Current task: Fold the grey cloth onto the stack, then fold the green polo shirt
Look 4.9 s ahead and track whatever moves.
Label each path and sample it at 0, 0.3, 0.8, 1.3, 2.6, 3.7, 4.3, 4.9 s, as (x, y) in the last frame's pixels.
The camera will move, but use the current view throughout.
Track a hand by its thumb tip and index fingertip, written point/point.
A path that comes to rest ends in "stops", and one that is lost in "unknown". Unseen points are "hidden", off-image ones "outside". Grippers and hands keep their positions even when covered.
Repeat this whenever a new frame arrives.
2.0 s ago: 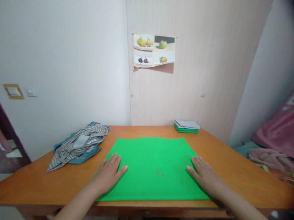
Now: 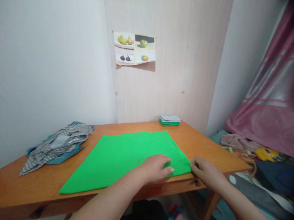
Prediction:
green polo shirt: (134, 155) (132, 156) (110, 149) (132, 148) (136, 145) (138, 149) (141, 153) (140, 154)
left hand: (174, 172)/(172, 163) (191, 177)/(179, 160) (166, 132)/(165, 136) unknown
right hand: (192, 165)/(195, 170) (187, 155)/(189, 160) (167, 161)/(167, 156) (123, 174)/(128, 156) (165, 112)/(162, 111) (180, 157)/(173, 151) (200, 163)/(194, 160) (164, 155)/(165, 148)

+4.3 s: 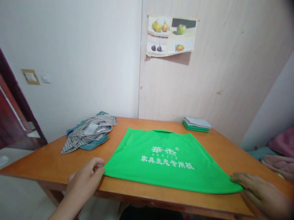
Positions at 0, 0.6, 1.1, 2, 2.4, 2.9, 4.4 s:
left hand: (101, 167)/(102, 165) (139, 171)/(139, 158) (116, 147)/(119, 152) (130, 144)/(129, 146) (136, 140)/(137, 141) (159, 140)/(159, 137) (166, 151)/(163, 143)
right hand: (243, 188)/(232, 181) (192, 166)/(191, 156) (195, 174)/(192, 162) (195, 172)/(192, 161) (194, 172)/(192, 160) (192, 171)/(192, 159) (177, 141)/(180, 137)

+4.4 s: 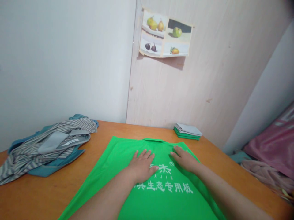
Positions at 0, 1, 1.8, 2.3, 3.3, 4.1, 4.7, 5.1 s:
right hand: (170, 153)/(173, 148) (159, 150)/(163, 143) (143, 148)/(145, 141) (141, 149)/(144, 141) (169, 153)/(173, 147) (168, 164)/(171, 155) (171, 174)/(173, 161) (182, 174)/(186, 164)

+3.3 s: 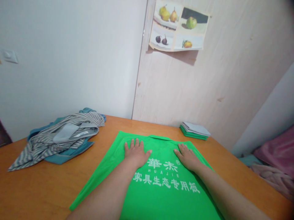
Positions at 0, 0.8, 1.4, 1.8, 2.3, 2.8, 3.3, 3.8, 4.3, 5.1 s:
right hand: (175, 151)/(179, 146) (174, 161)/(177, 153) (177, 172)/(179, 159) (189, 173)/(192, 163) (214, 165)/(202, 160) (234, 161)/(215, 155) (200, 177)/(200, 167) (199, 179)/(199, 167) (200, 184)/(195, 171) (200, 184)/(196, 170)

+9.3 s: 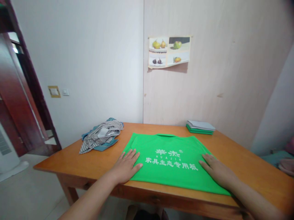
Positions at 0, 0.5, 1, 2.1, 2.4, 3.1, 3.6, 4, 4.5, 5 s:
left hand: (142, 165)/(140, 154) (140, 170)/(138, 157) (140, 170)/(138, 157) (140, 169)/(138, 157) (140, 169)/(138, 157) (164, 152)/(164, 145) (167, 152)/(166, 147) unknown
right hand: (200, 163)/(202, 156) (202, 166)/(204, 159) (202, 166)/(204, 158) (201, 165)/(203, 158) (202, 165)/(203, 158) (167, 149)/(169, 143) (166, 151)/(167, 145) (171, 148)/(175, 143) (185, 149)/(191, 145) (191, 153)/(196, 148)

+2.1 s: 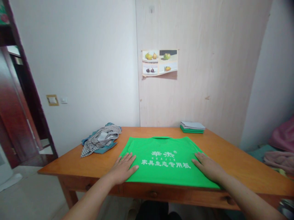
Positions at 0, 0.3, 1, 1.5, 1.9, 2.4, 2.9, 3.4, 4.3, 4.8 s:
left hand: (138, 167)/(136, 157) (138, 167)/(136, 157) (160, 151)/(160, 145) (162, 151)/(161, 147) unknown
right hand: (192, 161)/(195, 155) (193, 160)/(195, 155) (162, 148)/(164, 143) (162, 150)/(163, 145) (166, 148)/(170, 143) (179, 147)/(185, 144) (184, 151)/(189, 147) (186, 150)/(190, 146) (205, 170)/(202, 159) unknown

